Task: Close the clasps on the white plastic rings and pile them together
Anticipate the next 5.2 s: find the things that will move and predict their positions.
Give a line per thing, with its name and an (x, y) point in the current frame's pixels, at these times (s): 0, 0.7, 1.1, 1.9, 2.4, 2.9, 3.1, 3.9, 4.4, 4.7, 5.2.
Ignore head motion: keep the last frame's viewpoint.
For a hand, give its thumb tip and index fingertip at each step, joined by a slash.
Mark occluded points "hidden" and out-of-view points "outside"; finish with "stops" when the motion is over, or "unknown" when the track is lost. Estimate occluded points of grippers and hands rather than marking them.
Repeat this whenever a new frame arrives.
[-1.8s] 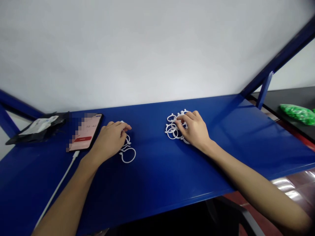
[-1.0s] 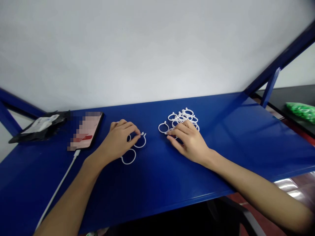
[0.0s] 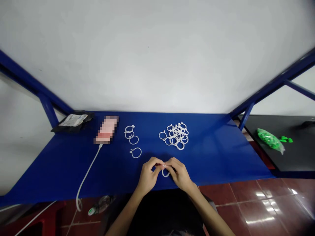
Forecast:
white plastic clasp ring: (166, 171) (179, 146) (180, 144) stops
white plastic clasp ring: (136, 153) (137, 153) (149, 154) (162, 167) (167, 149) hidden hidden hidden hidden hidden hidden
white plastic clasp ring: (134, 140) (134, 140) (134, 140) (134, 140) (134, 140) (136, 143) (141, 144) (158, 150) (155, 155) (167, 138) hidden
white plastic clasp ring: (129, 134) (129, 134) (129, 134) (129, 134) (129, 134) (129, 134) (129, 134) (129, 134) (129, 134) (129, 134) (143, 140)
white plastic clasp ring: (129, 129) (129, 129) (129, 129) (129, 129) (129, 129) (129, 129) (129, 129) (129, 129) (129, 129) (129, 129) (144, 133)
left hand: (162, 164)/(163, 165) (142, 158)/(140, 152) (147, 161)/(150, 159) (157, 160)/(159, 162) (150, 154)/(150, 150) (138, 148)/(138, 147) (142, 149)/(142, 148) (155, 150)/(155, 146) (153, 149)/(153, 150) (144, 139)/(142, 136) (144, 143)/(145, 143)
right hand: (166, 166)/(163, 168) (180, 143)/(178, 140) (181, 143)/(178, 139) (162, 164)/(159, 166) (169, 146)/(164, 145) (172, 129)/(171, 130) (171, 132)/(169, 133) (158, 146)/(156, 146) (156, 153)/(152, 154) (166, 139)/(163, 137) (176, 132)/(175, 128)

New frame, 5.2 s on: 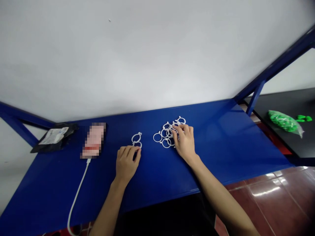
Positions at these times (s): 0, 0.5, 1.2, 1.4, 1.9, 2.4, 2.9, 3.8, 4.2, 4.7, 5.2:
white plastic clasp ring: (137, 146) (150, 153) (154, 165) (154, 166) (154, 158) (154, 161) (173, 134) hidden hidden hidden hidden
white plastic clasp ring: (136, 138) (140, 141) (140, 141) (140, 141) (140, 141) (140, 141) (142, 142) (153, 161) (154, 163) (170, 138) hidden
left hand: (139, 150)/(139, 149) (152, 160)/(155, 158) (148, 156)/(149, 158) (149, 157)/(149, 161) (148, 154)/(149, 151) (147, 155)/(150, 157) (143, 149)/(143, 145) (149, 156)/(151, 154) (149, 155)/(149, 160) (147, 150)/(148, 153) (146, 150)/(146, 146)
right hand: (173, 131)/(172, 126) (153, 152)/(151, 149) (152, 161)/(150, 162) (153, 162)/(151, 164) (155, 154)/(153, 154) (154, 160)/(151, 161) (173, 133)/(170, 127) (154, 157)/(151, 156) (154, 161)/(150, 161) (171, 134)/(170, 129) (151, 161)/(150, 159)

